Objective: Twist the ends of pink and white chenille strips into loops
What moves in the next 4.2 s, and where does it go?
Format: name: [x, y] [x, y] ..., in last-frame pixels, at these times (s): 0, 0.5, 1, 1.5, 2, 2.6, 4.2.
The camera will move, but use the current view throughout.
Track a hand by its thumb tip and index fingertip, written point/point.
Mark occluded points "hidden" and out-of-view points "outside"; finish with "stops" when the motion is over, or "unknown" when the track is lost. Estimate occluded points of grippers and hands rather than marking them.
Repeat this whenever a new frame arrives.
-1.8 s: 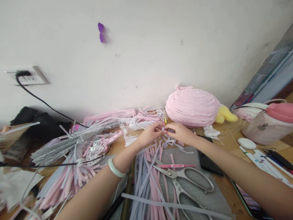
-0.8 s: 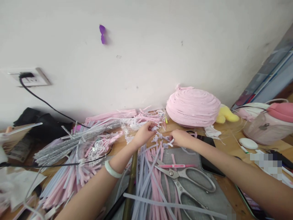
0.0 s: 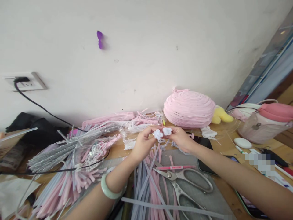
pale lavender chenille flower: [157, 134] [155, 132] [156, 133] [156, 132] [159, 136] [147, 132] hidden
pale lavender chenille flower: [167, 131] [160, 128] [161, 127] [161, 127] [162, 129] [155, 125] hidden
pink chenille flower: hidden [179, 140] [173, 134] [179, 128] [166, 136] [159, 132] hidden
green bamboo stick: [128, 196] [128, 196] [128, 196] [128, 196] hidden hidden outside
left hand: [161, 135]/[161, 134] [159, 133]/[159, 132] [159, 135]/[162, 135] [159, 135]/[162, 133] [162, 139]/[163, 135] [154, 133]/[153, 136] [31, 188]/[12, 166]
right hand: [162, 135]/[159, 133] [177, 146]/[181, 146] [174, 136]/[171, 131] [177, 128]/[177, 125] [167, 136]/[166, 130] [172, 140]/[173, 143] [152, 197]/[148, 196]

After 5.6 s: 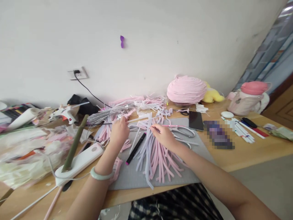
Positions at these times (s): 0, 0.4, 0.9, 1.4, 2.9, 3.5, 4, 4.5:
long pale lavender chenille strip: [158, 126] [168, 135] [160, 134] [162, 135] [173, 128] [176, 132] [174, 133] [169, 128]
flat white plastic strip: [138, 119] [143, 112] [135, 112] [139, 113] [154, 107] [160, 113] [163, 115] [189, 153]
left hand: [128, 124]/[130, 123] [144, 128]/[146, 131] [142, 126]/[142, 131] [144, 127]/[144, 132] [158, 125]/[153, 126] [157, 127]/[155, 131] [158, 129]/[157, 133] [166, 144]/[164, 150]
right hand: [151, 128]/[149, 129] [148, 134]/[146, 137] [223, 131]/[218, 129] [226, 132]/[219, 129] [157, 127]/[154, 125] [161, 131]/[161, 135] [160, 130]/[161, 136] [169, 147]/[170, 148]

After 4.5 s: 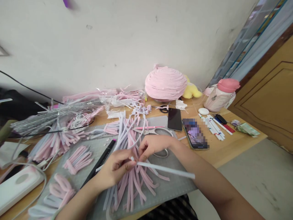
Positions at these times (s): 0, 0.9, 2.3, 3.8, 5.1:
long pale lavender chenille strip: [142, 136] [147, 146] [145, 141] [130, 148] [134, 142]
flat white plastic strip: [164, 169] [143, 129] [143, 131] [139, 125] [141, 125]
left hand: [136, 161]/[133, 168] [123, 144]/[127, 136] [125, 143]/[127, 138] [119, 139]/[123, 136] [123, 140]/[124, 137]
right hand: [140, 163]/[143, 161] [132, 142]/[125, 140] [134, 144]/[131, 148] [130, 143]/[127, 150] [197, 132]/[192, 133]

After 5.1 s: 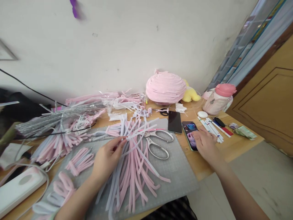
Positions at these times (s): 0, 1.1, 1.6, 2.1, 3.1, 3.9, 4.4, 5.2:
flat white plastic strip: [143, 127] [144, 130] [144, 131] [145, 129] [159, 158] [154, 149] [138, 130] [150, 141]
left hand: [126, 142]/[126, 139] [123, 142]/[127, 138] [124, 142]/[128, 139] [126, 142]/[130, 142] [137, 162]/[133, 166] [132, 153]/[134, 156] [123, 141]/[126, 138] [129, 149]/[129, 155]
right hand: [196, 134]/[192, 135] [186, 132]/[197, 126] [185, 133]/[195, 127] [185, 133]/[196, 127] [140, 155]/[146, 155] [140, 146]/[139, 150] [139, 140]/[134, 143] [140, 143]/[141, 144]

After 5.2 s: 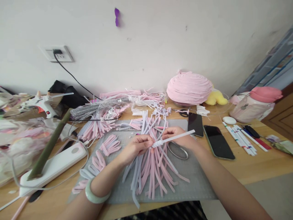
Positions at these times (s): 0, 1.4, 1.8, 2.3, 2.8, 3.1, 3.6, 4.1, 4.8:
long pale lavender chenille strip: [161, 134] [163, 127] [164, 123] [153, 134] [156, 139] [156, 140] [160, 137] [155, 134] [151, 143]
flat white plastic strip: [174, 137] [158, 126] hidden hidden hidden hidden hidden hidden hidden
large silver scissors: [178, 149] [178, 149] [178, 149] [178, 149] [178, 149] [178, 149] [178, 149] [178, 149] [176, 143]
left hand: [154, 141]/[153, 147] [149, 137]/[146, 134] [136, 130]/[134, 122] [153, 135]/[154, 134] [142, 127]/[137, 127] [139, 128]/[137, 123] [157, 143]/[161, 141] [152, 142]/[158, 129] [142, 127]/[141, 125]
right hand: [162, 139]/[162, 140] [167, 123]/[169, 132] [170, 121]/[171, 131] [155, 139]/[151, 136] [170, 134]/[175, 135] [173, 142]/[177, 137] [162, 128]/[158, 131] [168, 129]/[160, 123] [178, 146]/[178, 140]

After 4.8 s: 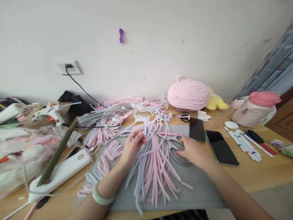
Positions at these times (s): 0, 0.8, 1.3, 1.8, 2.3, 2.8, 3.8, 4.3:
long pale lavender chenille strip: [153, 149] [157, 159] [156, 159] [151, 160] [150, 160] [150, 160] [150, 158] [150, 142]
large silver scissors: [177, 148] [220, 139] [218, 119] [177, 150] [170, 150] [169, 149] [169, 148] [173, 155]
left hand: [144, 133]/[143, 131] [141, 133]/[141, 128] [140, 132]/[139, 127] [137, 131]/[138, 126] [143, 134]/[145, 131] [144, 134]/[146, 132] [143, 133]/[145, 131] [154, 143]/[150, 140]
right hand: [180, 151]/[180, 146] [217, 143]/[219, 133] [211, 126]/[213, 130] [172, 152]/[171, 159] [163, 152]/[169, 161] [164, 150]/[167, 160] [168, 149]/[171, 150] [154, 137]/[154, 140]

